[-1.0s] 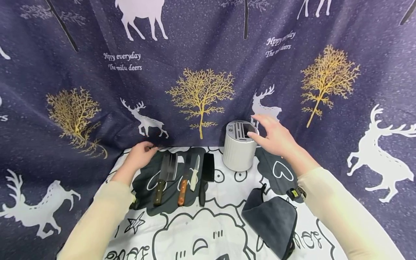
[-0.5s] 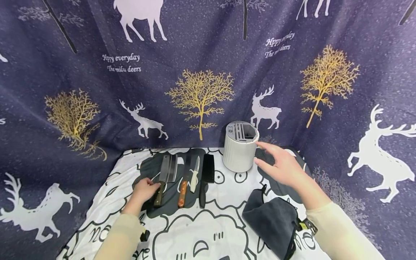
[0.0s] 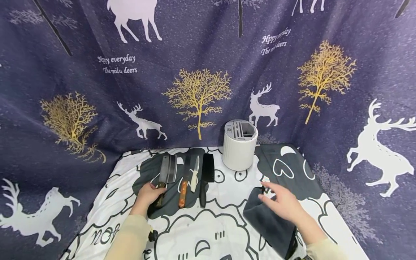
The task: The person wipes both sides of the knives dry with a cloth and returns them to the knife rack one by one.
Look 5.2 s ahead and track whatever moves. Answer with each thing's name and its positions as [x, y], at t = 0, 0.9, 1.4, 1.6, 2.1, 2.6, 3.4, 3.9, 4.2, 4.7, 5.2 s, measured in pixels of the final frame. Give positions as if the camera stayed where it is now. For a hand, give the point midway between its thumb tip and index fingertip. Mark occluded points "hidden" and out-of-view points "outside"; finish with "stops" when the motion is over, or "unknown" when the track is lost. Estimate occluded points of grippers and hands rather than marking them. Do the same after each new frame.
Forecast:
steel cleaver with dark wooden handle: [167, 173] [166, 174] [166, 174] [166, 173] [166, 173] [166, 172] [175, 168] [191, 167] [199, 167] [201, 171] [203, 176]
dark gray cloth: [270, 222] [270, 210] [273, 210] [277, 211] [283, 208] [281, 204] [271, 187] [244, 149] [220, 143] [202, 151] [202, 160]
left hand: [158, 191] [157, 193] [158, 191] [160, 190] [161, 187] [161, 186] [172, 185] [185, 185] [193, 185] [200, 188] [203, 189]
right hand: [260, 190] [261, 213] [274, 207] [281, 205] [292, 199] [288, 196] [278, 177] [247, 143] [220, 137] [204, 154] [203, 163]

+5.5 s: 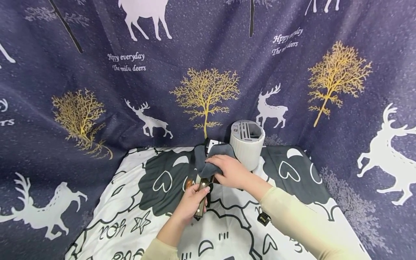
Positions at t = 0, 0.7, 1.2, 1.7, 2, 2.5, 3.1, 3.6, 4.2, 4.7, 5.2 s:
dark gray cloth: [209, 163] [215, 154] [204, 169] [205, 172] [210, 163] [219, 149] [214, 156] [218, 161] [207, 180] [206, 182] [213, 170]
right hand: [209, 167] [214, 151] [201, 170] [202, 172] [208, 163] [218, 148] [215, 155] [218, 159] [205, 179] [204, 182] [212, 170]

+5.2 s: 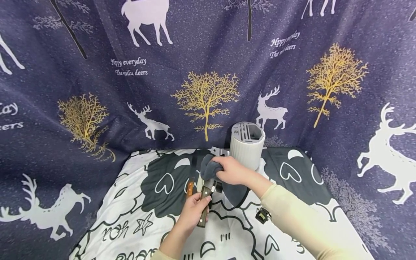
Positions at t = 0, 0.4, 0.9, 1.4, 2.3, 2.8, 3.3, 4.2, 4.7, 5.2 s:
steel cleaver with dark wooden handle: [213, 183] [216, 184] [218, 186] [216, 185] [211, 182] [213, 183] [218, 185] [215, 183] [211, 178] [203, 169]
dark gray cloth: [213, 170] [222, 159] [226, 151] [221, 161] [208, 181] [214, 172] [223, 158] [216, 171] [218, 184] [237, 192]
left hand: [210, 199] [212, 202] [213, 206] [212, 203] [207, 197] [209, 201] [212, 205] [213, 198] [207, 195] [198, 190]
right hand: [213, 171] [221, 158] [225, 152] [220, 161] [206, 182] [212, 171] [222, 157] [215, 171] [213, 183] [231, 174]

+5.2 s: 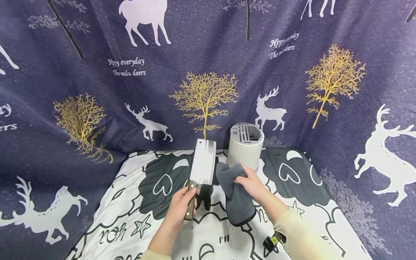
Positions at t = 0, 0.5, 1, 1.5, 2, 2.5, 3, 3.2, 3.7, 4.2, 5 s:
steel cleaver with dark wooden handle: [202, 170] [214, 170] [217, 173] [223, 182] [226, 192] [225, 195] [225, 188] [223, 186] [221, 183] [223, 185] [223, 187]
dark gray cloth: [236, 194] [226, 194] [229, 195] [241, 183] [249, 173] [250, 175] [243, 186] [238, 194] [229, 203] [236, 193] [242, 182]
left hand: [196, 191] [207, 191] [211, 197] [214, 207] [214, 217] [214, 220] [215, 212] [214, 209] [212, 206] [212, 210] [212, 211]
right hand: [230, 176] [229, 173] [232, 172] [242, 165] [253, 161] [253, 165] [243, 169] [237, 173] [232, 178] [237, 171] [242, 163]

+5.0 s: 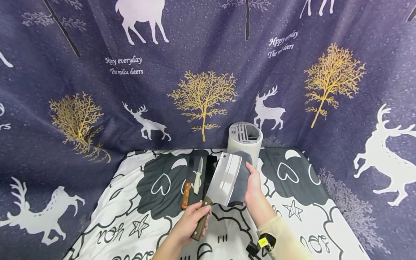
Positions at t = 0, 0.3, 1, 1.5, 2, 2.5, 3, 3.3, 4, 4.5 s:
dark gray cloth: [240, 182] [234, 193] [232, 195] [240, 183] [243, 178] [231, 198] [230, 200] [241, 187] [244, 173] [231, 196]
right hand: [240, 163] [234, 170] [233, 170] [239, 163] [241, 164] [231, 171] [230, 174] [239, 167] [242, 164] [230, 172]

